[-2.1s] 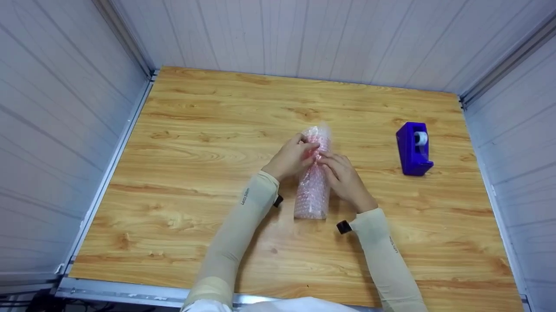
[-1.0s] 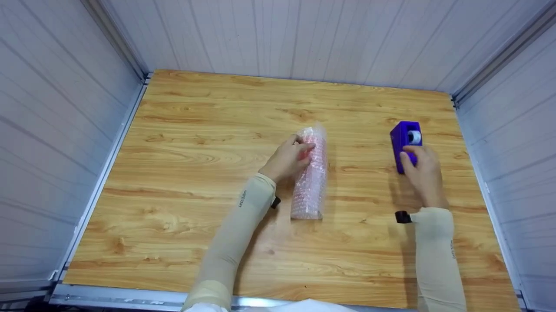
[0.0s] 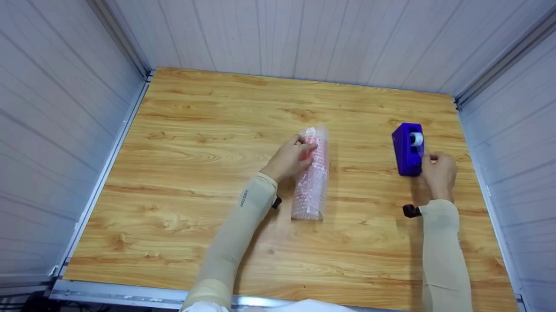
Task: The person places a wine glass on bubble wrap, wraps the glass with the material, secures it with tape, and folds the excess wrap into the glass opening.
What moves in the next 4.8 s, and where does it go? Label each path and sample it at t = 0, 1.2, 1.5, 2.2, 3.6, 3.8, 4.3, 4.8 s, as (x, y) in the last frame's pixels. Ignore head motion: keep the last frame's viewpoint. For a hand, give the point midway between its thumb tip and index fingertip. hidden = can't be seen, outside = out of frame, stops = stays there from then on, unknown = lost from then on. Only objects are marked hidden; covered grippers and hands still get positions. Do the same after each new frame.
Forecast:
right hand: (424, 153) (428, 151) (427, 151) (425, 154) (428, 160) (427, 160) (427, 163) (420, 168)

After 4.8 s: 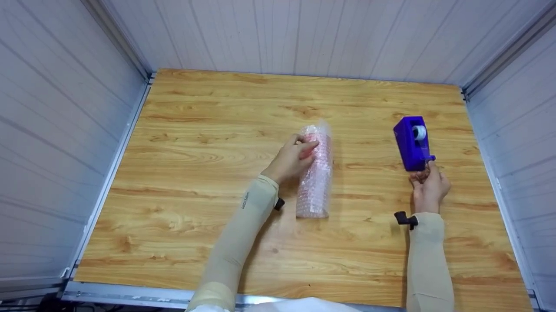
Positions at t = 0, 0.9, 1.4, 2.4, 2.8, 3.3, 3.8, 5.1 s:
piece of clear tape: hidden (420, 170) (413, 166) (373, 153) (360, 152) (340, 151) (328, 149) hidden
right hand: (425, 162) (419, 167) (409, 162) (371, 152) (358, 150) (340, 145) (328, 145) (327, 146)

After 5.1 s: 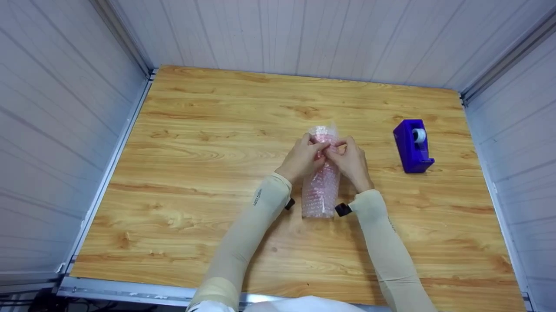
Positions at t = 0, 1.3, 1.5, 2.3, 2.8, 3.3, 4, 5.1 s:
red glass in bubble wrap: (321, 171) (320, 171) (321, 171) (320, 169) (325, 153) (328, 150) (329, 154) (330, 157)
left hand: (324, 149) (321, 144) (315, 142) (312, 141) (316, 131) (316, 139) (317, 144) (317, 148)
right hand: (329, 146) (330, 148) (332, 149) (328, 149) (335, 136) (336, 145) (338, 149) (347, 152)

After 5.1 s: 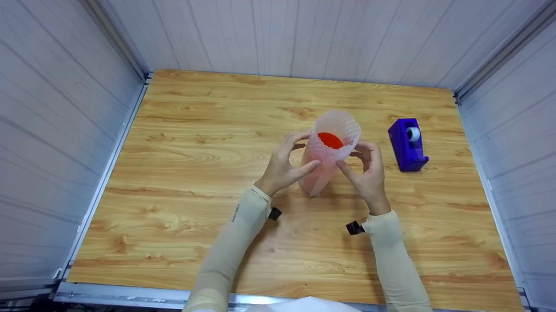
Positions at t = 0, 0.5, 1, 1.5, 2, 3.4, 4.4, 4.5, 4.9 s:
red glass in bubble wrap: (325, 157) (322, 158) (319, 160) (319, 160) stops
right hand: (342, 151) (336, 154) (334, 153) (331, 156) (328, 162) (326, 165) (320, 161) stops

